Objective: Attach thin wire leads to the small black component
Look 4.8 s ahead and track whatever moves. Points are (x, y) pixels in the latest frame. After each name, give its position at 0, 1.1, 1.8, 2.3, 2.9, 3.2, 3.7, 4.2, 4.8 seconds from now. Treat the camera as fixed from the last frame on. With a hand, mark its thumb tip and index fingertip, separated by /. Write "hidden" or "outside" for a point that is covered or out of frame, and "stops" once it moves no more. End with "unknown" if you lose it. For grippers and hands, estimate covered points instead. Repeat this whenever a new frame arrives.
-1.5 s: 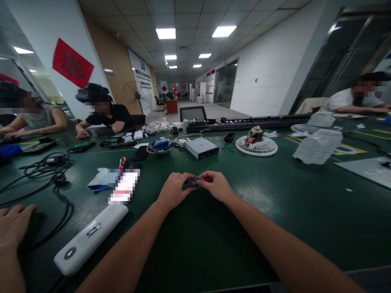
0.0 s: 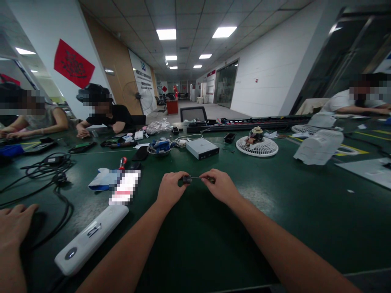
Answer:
small black cylindrical component: (184, 180) (183, 175) (186, 180) (190, 184) (191, 187) (190, 180) (180, 177) (182, 178) (183, 180)
screwdriver with red and black handle: (202, 177) (204, 173) (210, 170) (213, 168) (208, 172) (208, 170) (202, 176) (204, 175) (205, 177)
tiny dark metal insert: hidden (202, 187) (200, 183) (198, 179) (197, 186) hidden hidden hidden hidden
left hand: (187, 184)/(189, 177) (187, 180)/(185, 172) (191, 184)/(190, 176) (195, 190)/(195, 181) (195, 191)/(197, 183) (193, 185)/(194, 176) (182, 181)/(180, 174) (185, 182)/(184, 176) (187, 183)/(187, 176)
right hand: (204, 180)/(200, 179) (200, 178)/(201, 183) (204, 183)/(207, 182) (200, 181)/(212, 179) (197, 187)/(203, 181) (202, 176)/(206, 182) (203, 180)/(200, 176) (204, 176)/(201, 175) (205, 174)/(203, 178)

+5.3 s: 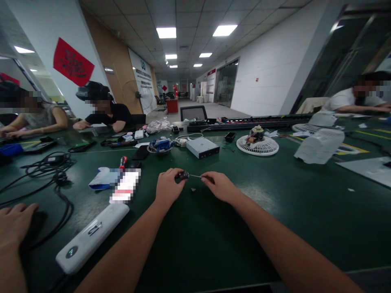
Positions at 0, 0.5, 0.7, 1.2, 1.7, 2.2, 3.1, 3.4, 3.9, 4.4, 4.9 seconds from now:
small black cylindrical component: (182, 176) (169, 166) (168, 166) (180, 178) (189, 186) (188, 186) (175, 174) (180, 176) stops
left hand: (185, 179)/(184, 172) (172, 167)/(171, 164) (170, 167)/(169, 164) (182, 181)/(183, 177) (191, 189)/(191, 179) (191, 188)/(192, 184) (180, 177)/(177, 171) (183, 179)/(182, 173) (184, 181)/(185, 173) (183, 181)/(185, 173) (181, 181)/(185, 174)
right hand: (202, 180)/(199, 180) (194, 192)/(199, 187) (194, 195)/(199, 191) (200, 188)/(202, 186) (198, 185)/(207, 183) (195, 187)/(202, 185) (203, 178)/(198, 173) (204, 176)/(199, 173) (205, 177)/(200, 177) stops

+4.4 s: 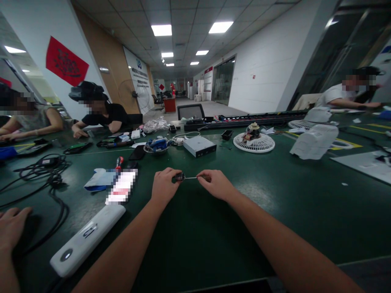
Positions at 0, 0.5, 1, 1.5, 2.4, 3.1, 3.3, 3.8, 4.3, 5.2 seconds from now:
small black cylindrical component: (178, 177) (177, 178) (178, 177) (178, 179) (184, 182) (184, 182) (185, 185) (176, 174) stops
screwdriver with red and black handle: (199, 177) (198, 176) (201, 173) (197, 167) (196, 172) (195, 172) (196, 172) (198, 170) (198, 173) (203, 168)
tiny dark metal insert: hidden hidden (192, 178) (192, 178) (191, 182) (190, 180) hidden hidden hidden (205, 178)
left hand: (179, 180)/(182, 172) (177, 180)/(181, 173) (176, 179)/(180, 172) (180, 181)/(179, 175) (187, 186)/(186, 180) (187, 186)/(189, 179) (187, 187)/(193, 182) (180, 177)/(179, 170) stops
right hand: (198, 178)/(195, 179) (199, 177)/(196, 178) (202, 174)/(200, 175) (201, 181)/(196, 177) (195, 184)/(199, 182) (193, 183)/(195, 180) (192, 186)/(196, 182) (201, 169)/(198, 176) (201, 170)/(197, 172) (207, 163)/(204, 170)

